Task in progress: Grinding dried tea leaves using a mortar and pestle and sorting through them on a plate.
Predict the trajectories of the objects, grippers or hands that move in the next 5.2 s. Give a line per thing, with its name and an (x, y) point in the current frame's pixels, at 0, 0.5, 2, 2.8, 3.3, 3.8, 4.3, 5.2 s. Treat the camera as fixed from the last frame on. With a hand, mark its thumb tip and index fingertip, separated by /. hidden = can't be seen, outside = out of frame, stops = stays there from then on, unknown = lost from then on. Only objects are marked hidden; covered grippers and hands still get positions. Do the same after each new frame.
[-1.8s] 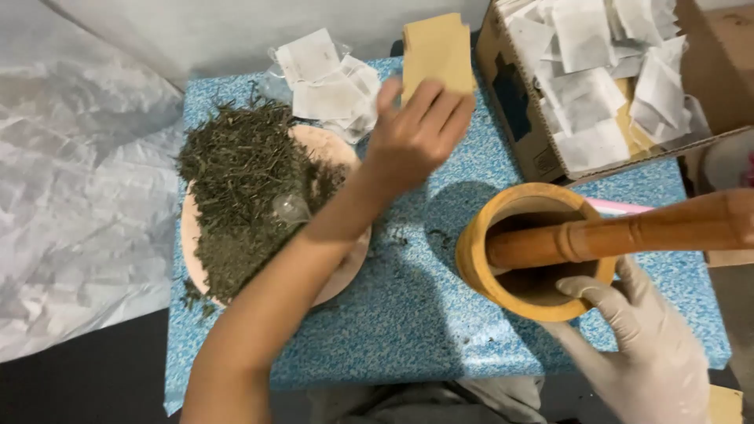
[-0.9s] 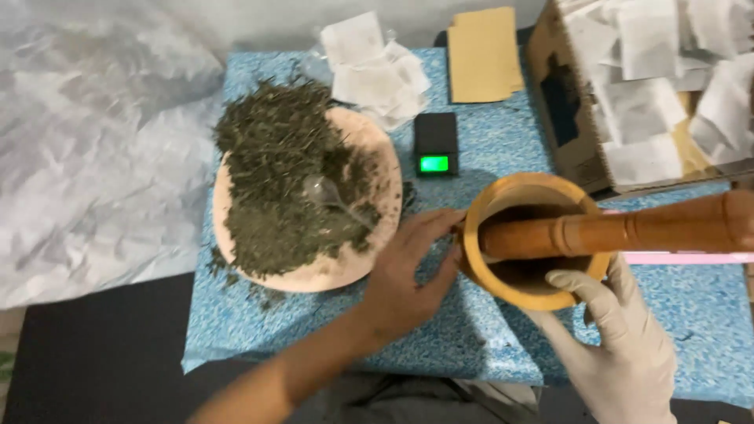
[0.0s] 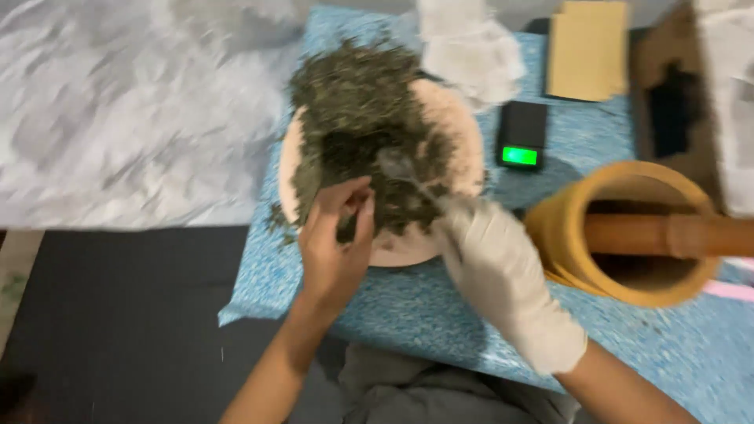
left hand: (368, 205)/(366, 179) (333, 192)/(336, 172) (378, 212)/(377, 197) (374, 190)/(373, 186) (398, 207)/(395, 197) (374, 193)/(368, 190) (358, 201)/(353, 193) (398, 222)/(394, 221)
right hand: (444, 226)/(446, 215) (436, 186)/(440, 167) (410, 179)/(409, 172) (421, 184)/(416, 173) (418, 219)/(431, 212) (406, 171)/(417, 170) (405, 202)/(414, 196) (432, 197)/(435, 186)

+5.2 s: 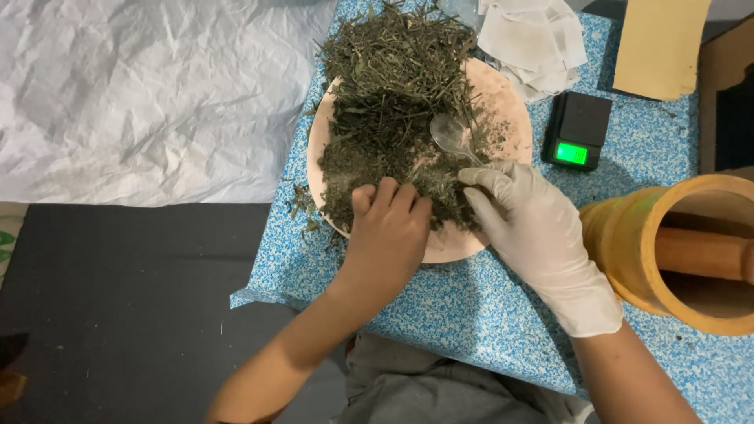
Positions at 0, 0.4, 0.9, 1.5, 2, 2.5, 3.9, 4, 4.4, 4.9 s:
left hand: (423, 216)/(419, 214) (420, 164)/(415, 153) (375, 168)/(368, 149) (369, 186)/(368, 166) (374, 189)/(376, 172) (368, 187)/(368, 172) (371, 195)/(371, 175) (369, 197)/(368, 175) (375, 197)/(372, 176) (402, 205)/(405, 190)
right hand: (464, 193)/(468, 181) (472, 191)/(476, 188) (390, 210)/(394, 170) (478, 200)/(444, 173) (445, 195)/(435, 181) (429, 193)/(442, 194) (424, 204)/(419, 190) (427, 207)/(420, 176) (431, 191)/(424, 192) (422, 240)/(421, 172)

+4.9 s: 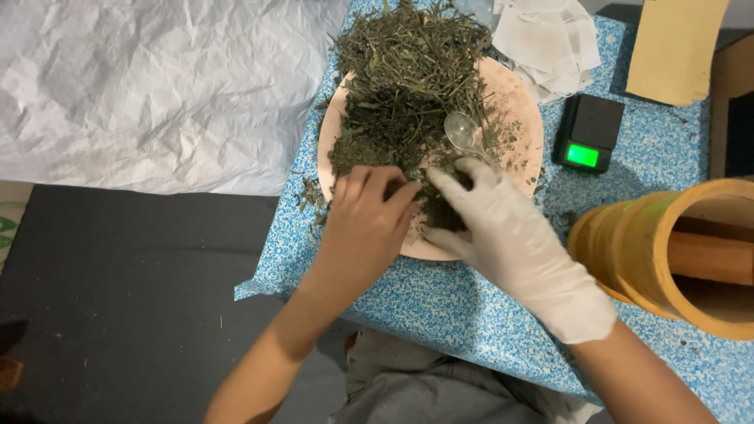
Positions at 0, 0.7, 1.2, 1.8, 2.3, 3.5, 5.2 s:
wooden mortar: (674, 257) (674, 257) (674, 257) (674, 257) (674, 257) (674, 257) (694, 272)
wooden pestle: (713, 258) (713, 258) (713, 258) (713, 258) (713, 258) (713, 258) outside
left hand: (413, 201)/(416, 186) (406, 211)/(424, 216) (428, 202)/(428, 202) (387, 197)/(381, 188) (385, 200)/(383, 200) (459, 246)/(460, 222) (682, 340)/(682, 210)
right hand: (430, 237)/(432, 169) (452, 217)/(443, 168) (450, 219)/(444, 165) (453, 209)/(430, 183) (437, 219)/(429, 190) (753, 289)/outside outside

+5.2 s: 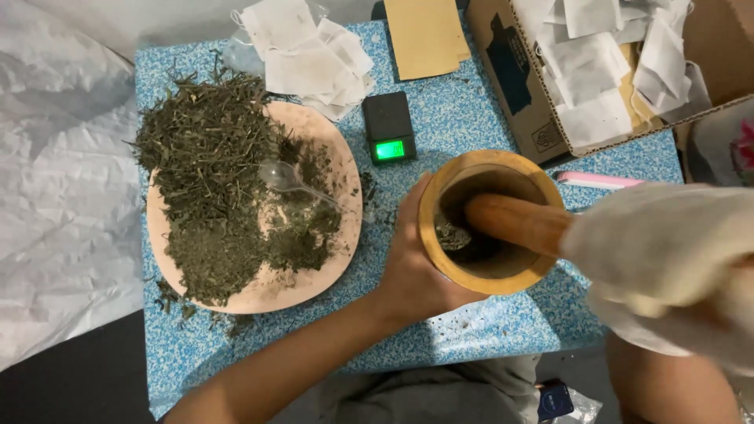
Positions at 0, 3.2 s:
wooden mortar: (489, 224) (483, 189)
wooden pestle: (577, 239) (575, 181)
left hand: (510, 285)/(441, 183) (492, 243)/(435, 151)
right hand: (609, 263)/(657, 261) (594, 170)/(610, 211)

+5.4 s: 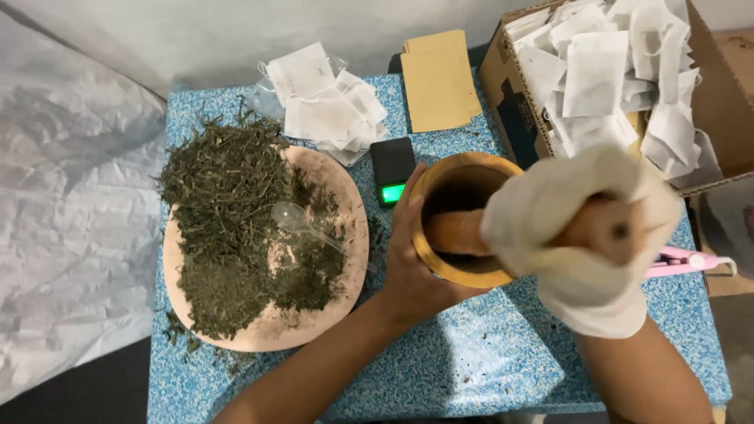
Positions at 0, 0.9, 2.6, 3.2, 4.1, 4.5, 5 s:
wooden pestle: (518, 232) (553, 215) (558, 239) (546, 239) (543, 252) (521, 246) (520, 230)
right hand: (526, 248)/(561, 233) (574, 187)/(592, 171) (601, 245)/(602, 243) (594, 245)/(592, 236) (602, 262)/(574, 280) (572, 235)/(568, 284) (532, 223)/(549, 224)

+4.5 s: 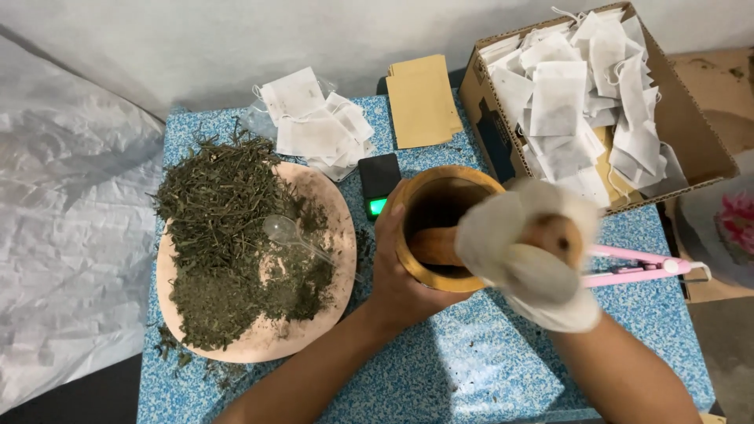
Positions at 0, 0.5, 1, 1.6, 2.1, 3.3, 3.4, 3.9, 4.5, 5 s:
wooden pestle: (485, 245) (485, 230) (489, 236) (474, 224) (510, 222) (503, 222) (509, 224) (493, 239) (482, 252) (483, 244)
right hand: (527, 231)/(530, 279) (495, 223)/(509, 224) (489, 221)/(504, 231) (483, 208)/(485, 214) (529, 199)/(524, 206) (519, 194)/(520, 198) (513, 193)/(525, 217) (501, 240)/(511, 234) (506, 254)/(507, 261) (499, 252)/(499, 254)

